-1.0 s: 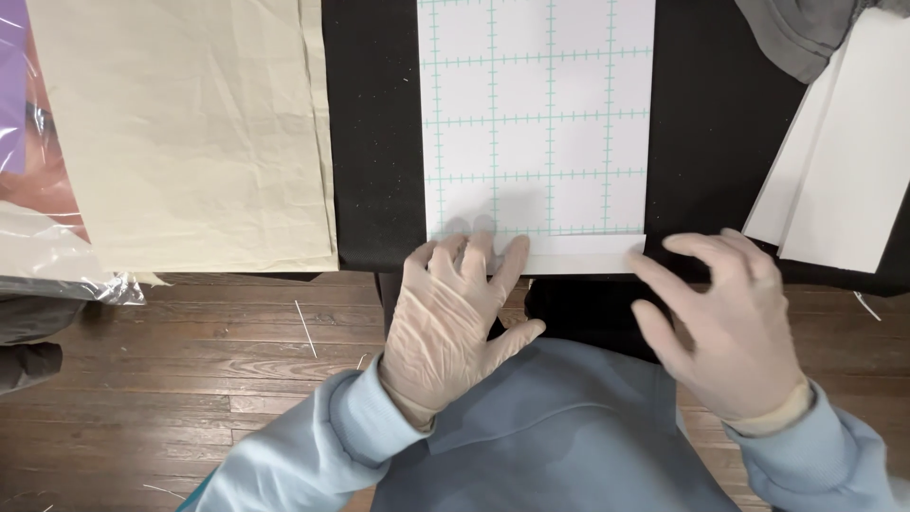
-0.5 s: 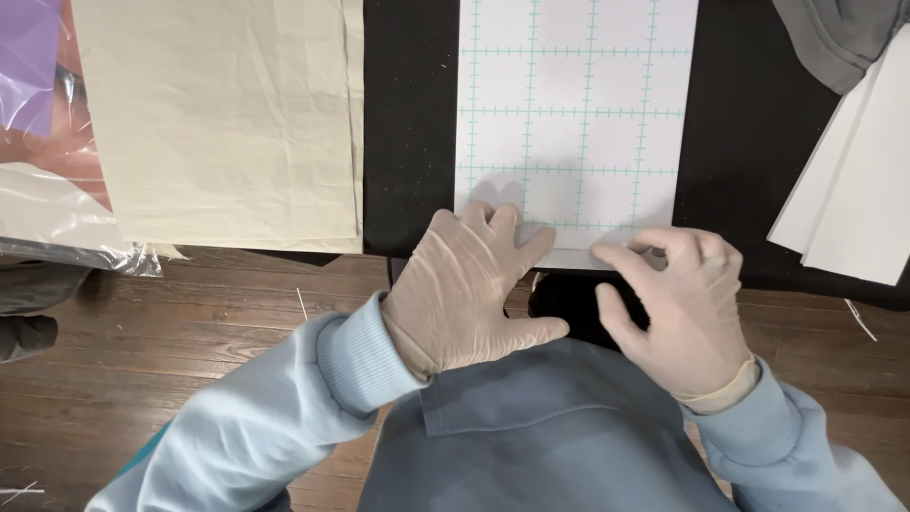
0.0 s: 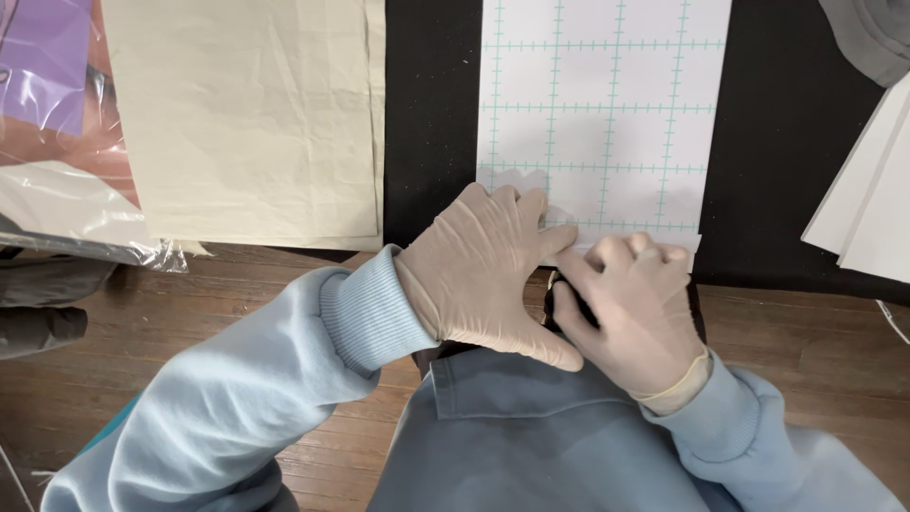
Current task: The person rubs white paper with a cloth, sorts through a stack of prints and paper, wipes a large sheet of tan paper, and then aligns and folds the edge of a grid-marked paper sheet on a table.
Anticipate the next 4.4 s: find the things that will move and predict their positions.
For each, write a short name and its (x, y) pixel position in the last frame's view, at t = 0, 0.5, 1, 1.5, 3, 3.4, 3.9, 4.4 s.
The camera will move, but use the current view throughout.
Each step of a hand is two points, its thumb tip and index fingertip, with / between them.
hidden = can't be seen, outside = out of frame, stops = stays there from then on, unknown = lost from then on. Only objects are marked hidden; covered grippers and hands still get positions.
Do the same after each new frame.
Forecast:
grid-marked sheet with folded white edge: (597, 114) (597, 114) (597, 114) (597, 114) (400, 96) (362, 52) (503, 39) (528, 106)
white paper strip: (884, 199) (884, 199) (884, 199) (884, 199) (770, 148) outside (544, 246) (640, 206)
left hand: (573, 376)/(543, 247) (555, 383)/(553, 238) (540, 389)/(560, 214) (591, 398)/(582, 326) (339, 241)/(328, 189) (290, 199)/(261, 119) (389, 149)/(347, 62) (446, 191)/(402, 129)
right hand: (562, 292)/(557, 261) (502, 318)/(527, 302) (500, 347)/(526, 343) (678, 168)/(678, 106) (712, 248)/(808, 193) (869, 287)/outside (620, 314)/(591, 253) (612, 288)/(609, 242)

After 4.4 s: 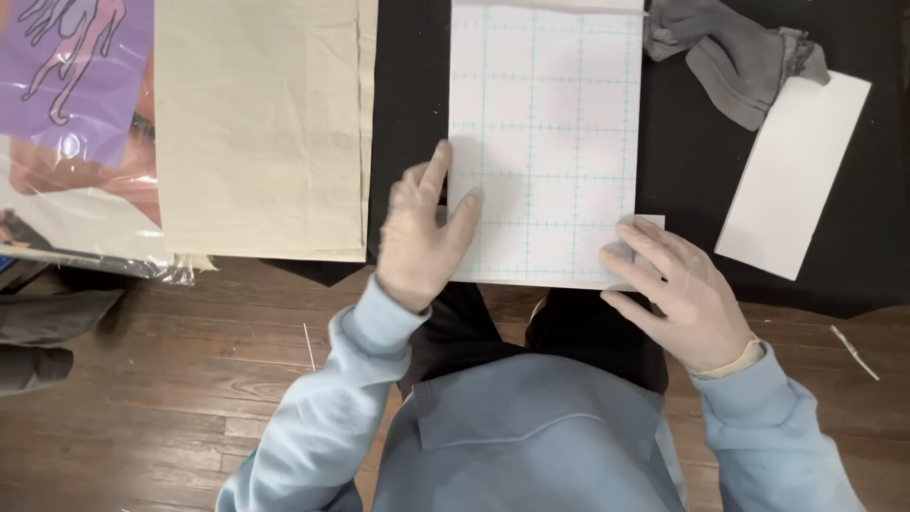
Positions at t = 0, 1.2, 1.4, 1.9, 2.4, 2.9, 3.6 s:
white paper strip: (643, 239) (649, 255) (637, 259) (637, 259) (637, 259) hidden hidden
purple print with figures: (74, 54) (74, 54) (74, 54) (74, 54) (74, 54) (106, 133) (110, 139)
left hand: (469, 204)/(437, 150) (470, 302)/(454, 220) (465, 299)/(444, 215) (415, 251)/(425, 212) (279, 365)/(204, 345) (276, 352)/(210, 337) (150, 318)/(94, 315)
right hand: (607, 298)/(606, 256) (618, 299)/(634, 254) (617, 304)/(645, 241) (708, 286)/(703, 217) (109, 0)/outside (107, 10)/outside (86, 58)/(80, 10)

